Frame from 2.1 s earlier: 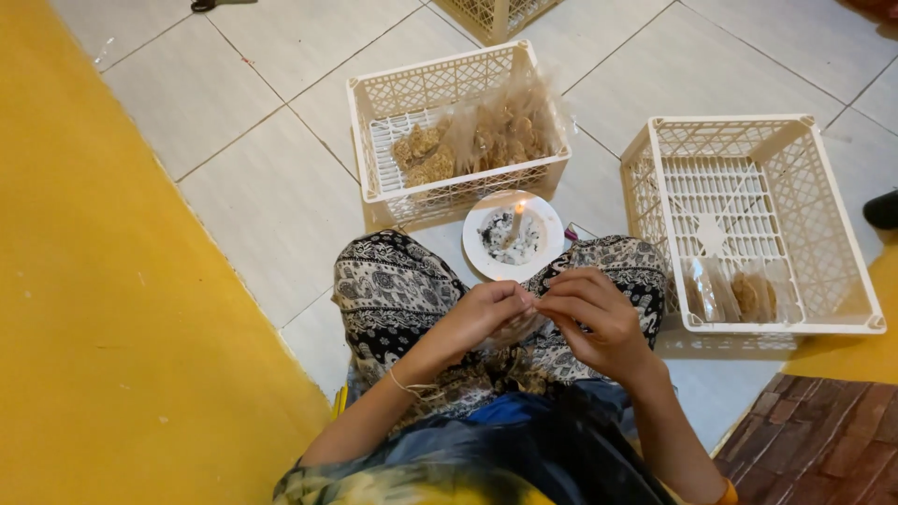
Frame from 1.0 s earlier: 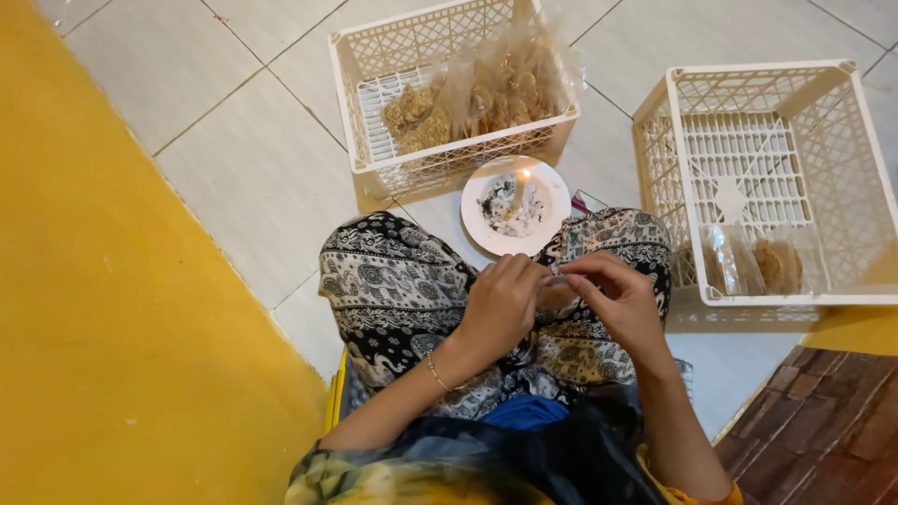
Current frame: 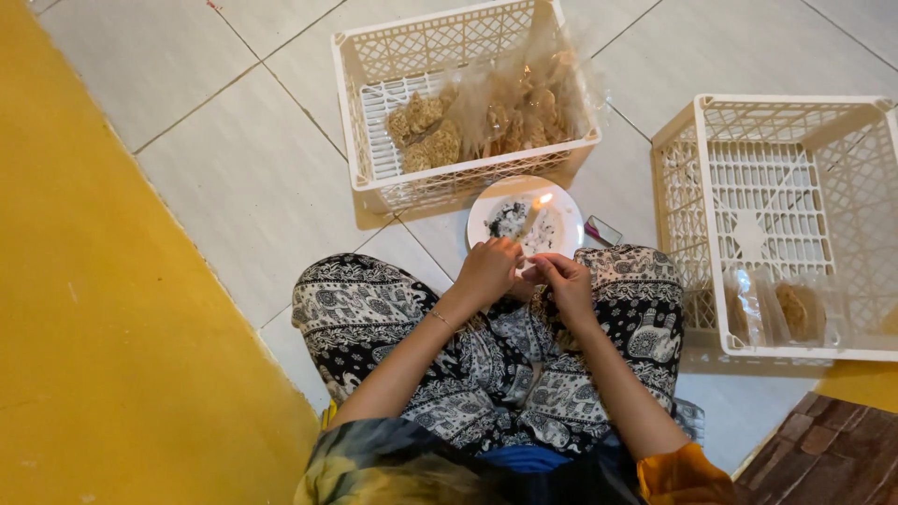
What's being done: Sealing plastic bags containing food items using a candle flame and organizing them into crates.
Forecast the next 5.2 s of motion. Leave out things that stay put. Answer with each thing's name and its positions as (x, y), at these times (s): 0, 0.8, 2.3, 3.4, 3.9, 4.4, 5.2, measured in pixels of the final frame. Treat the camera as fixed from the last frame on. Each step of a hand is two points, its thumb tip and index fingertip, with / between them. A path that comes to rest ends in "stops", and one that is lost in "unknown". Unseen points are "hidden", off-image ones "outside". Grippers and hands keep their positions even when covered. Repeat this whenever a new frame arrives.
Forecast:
clear plastic bag of brown crackers: (523, 281) (519, 265) (518, 265) (518, 262) (516, 257) (516, 255) (514, 249)
left hand: (518, 259)/(515, 262) (517, 243)/(513, 251) (519, 244)/(512, 248) (516, 248)/(511, 246) (510, 244)/(507, 242) (504, 236)/(503, 237) (495, 225)/(492, 227)
right hand: (538, 255)/(531, 257) (538, 244)/(530, 235) (536, 238)/(530, 239) (531, 238)/(526, 239) (538, 234)/(532, 236) stops

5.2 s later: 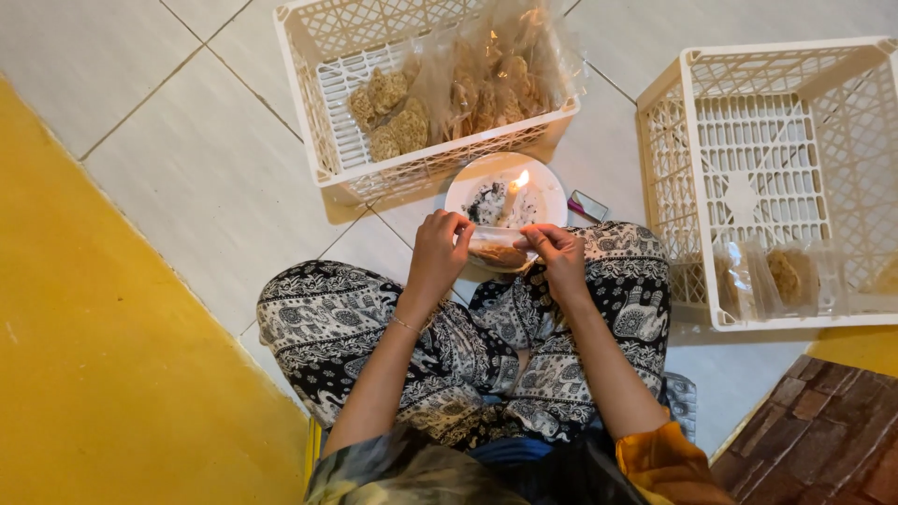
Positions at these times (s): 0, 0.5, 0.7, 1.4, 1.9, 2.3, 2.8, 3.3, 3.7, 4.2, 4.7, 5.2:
clear plastic bag of brown crackers: (497, 250) (506, 260) (504, 260) (504, 256) (500, 251) (497, 252) (510, 262) (509, 260) (515, 259) (513, 260) (510, 255) (506, 254)
left hand: (473, 227)/(470, 229) (504, 243)/(499, 239) (505, 242)/(494, 244) (493, 236)/(484, 239) (481, 231)/(477, 236) (474, 229)/(469, 235) (507, 248)/(501, 246) (510, 250)/(505, 250) (514, 249)/(508, 252) (508, 246)/(503, 249) (498, 243)/(490, 249) (483, 242)/(477, 248)
right hand: (530, 230)/(523, 230) (510, 240)/(506, 243) (511, 240)/(508, 241) (525, 233)/(520, 235) (535, 230)/(528, 231) (531, 233)/(523, 234) (515, 242)/(509, 243) (507, 247)/(506, 240) (518, 240)/(515, 241) (528, 234)/(520, 237) (537, 228)/(529, 232) (540, 229)/(531, 234)

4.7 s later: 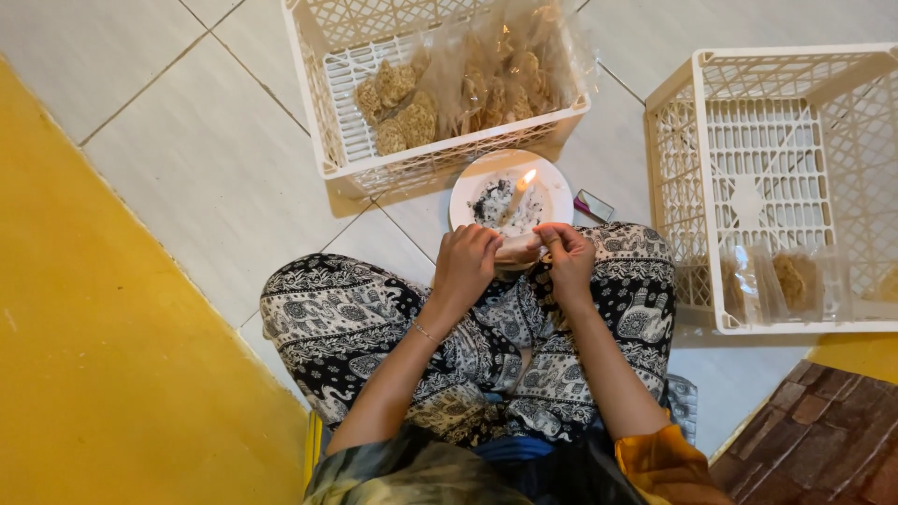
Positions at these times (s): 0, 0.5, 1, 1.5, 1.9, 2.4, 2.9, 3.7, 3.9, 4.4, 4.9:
clear plastic bag of brown crackers: (516, 252) (512, 251) (516, 254) (512, 256) (509, 253) (498, 253) (492, 248) (503, 264) (506, 264) (512, 270) (503, 259)
left hand: (506, 240)/(497, 245) (490, 238)/(484, 244) (510, 243)/(505, 243) (504, 237)/(502, 245) (494, 216)/(482, 212) (465, 211)/(468, 208) (455, 214)/(462, 218) (500, 240)/(490, 235) (501, 244)/(492, 245) (510, 249)/(504, 259) (496, 238)/(500, 251)
right hand: (545, 226)/(536, 230) (548, 227)/(538, 231) (534, 231)/(521, 233) (522, 243)/(517, 244) (534, 226)/(524, 232) (530, 213)/(523, 220) (520, 211)/(511, 216) (512, 244)/(504, 246) (517, 246)/(509, 248) stops

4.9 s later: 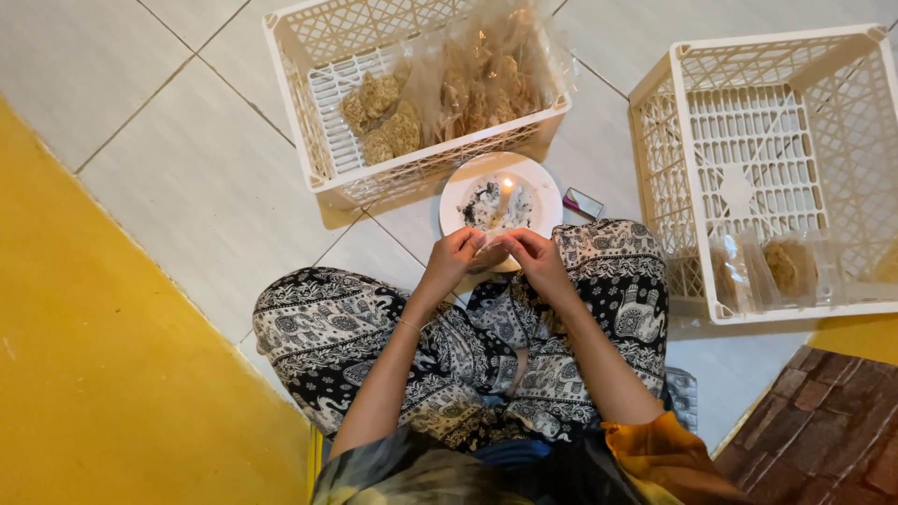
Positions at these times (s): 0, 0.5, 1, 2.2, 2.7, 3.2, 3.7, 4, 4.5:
left hand: (481, 235)/(486, 248) (465, 221)/(461, 227) (454, 226)/(462, 233) (444, 224)/(452, 233) (445, 224)/(453, 231) stops
right hand: (505, 237)/(497, 243) (506, 224)/(499, 234) (511, 217)/(502, 226) (504, 215)/(496, 222) (506, 213)/(497, 223) stops

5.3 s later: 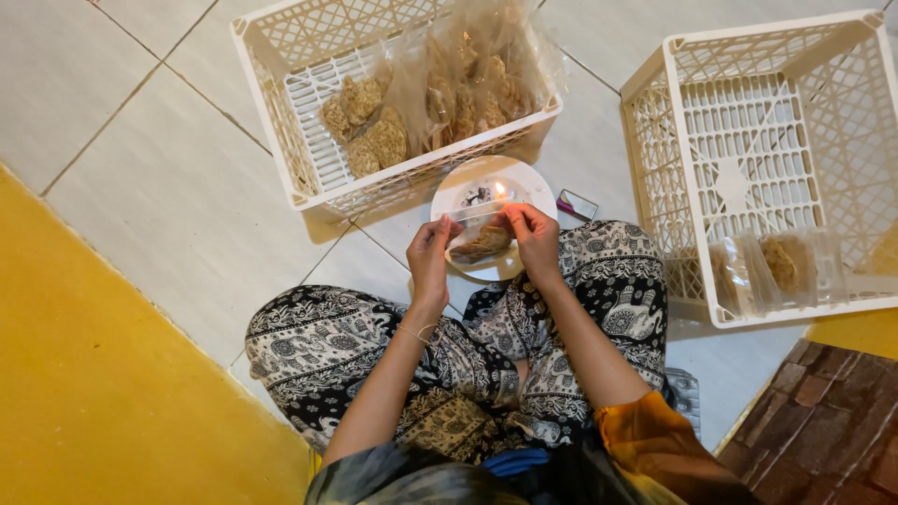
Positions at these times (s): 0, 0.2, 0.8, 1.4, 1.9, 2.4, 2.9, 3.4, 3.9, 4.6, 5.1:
clear plastic bag of brown crackers: (480, 240) (480, 240) (477, 239) (480, 242) (481, 240) (483, 243) (472, 248) (475, 247) (475, 254) (504, 284) (533, 317)
left hand: (446, 217)/(454, 222) (444, 217)/(453, 224) (441, 216)/(450, 224) (443, 218)/(452, 225) (452, 223)/(459, 228) (448, 230)/(455, 234) (437, 235)/(445, 239) (438, 236)/(448, 239) (440, 244)/(452, 247) (463, 258)/(477, 262) (495, 304)/(492, 283)
right hand: (508, 206)/(497, 214) (508, 207)/(497, 213) (504, 205)/(494, 213) (509, 211)/(497, 213) (510, 212)/(506, 215) (539, 219)/(543, 203) (688, 486)/(693, 493) outside outside (552, 250)/(534, 241) (575, 252)/(558, 257)

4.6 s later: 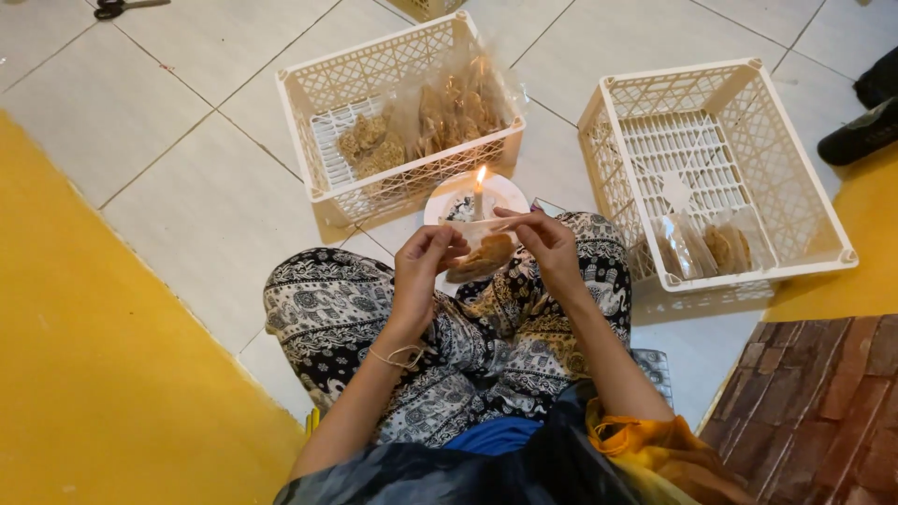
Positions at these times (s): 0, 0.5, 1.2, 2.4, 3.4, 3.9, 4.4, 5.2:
clear plastic bag of brown crackers: (480, 252) (501, 269) (521, 277) (510, 282) (465, 251) (464, 244) (461, 237) (459, 234)
left hand: (447, 226)/(458, 234) (469, 244)/(468, 239) (300, 278)/(303, 270) (291, 261)/(291, 274) (427, 208)/(439, 218) (425, 212)/(438, 222) (423, 208)/(436, 217) (422, 203)/(435, 213)
right hand: (515, 224)/(502, 222) (530, 221)/(519, 228) (542, 228)/(536, 230) (529, 235)/(523, 239) (479, 211)/(475, 217) (486, 204)/(475, 215) (476, 195)/(464, 210) (482, 199)/(470, 210)

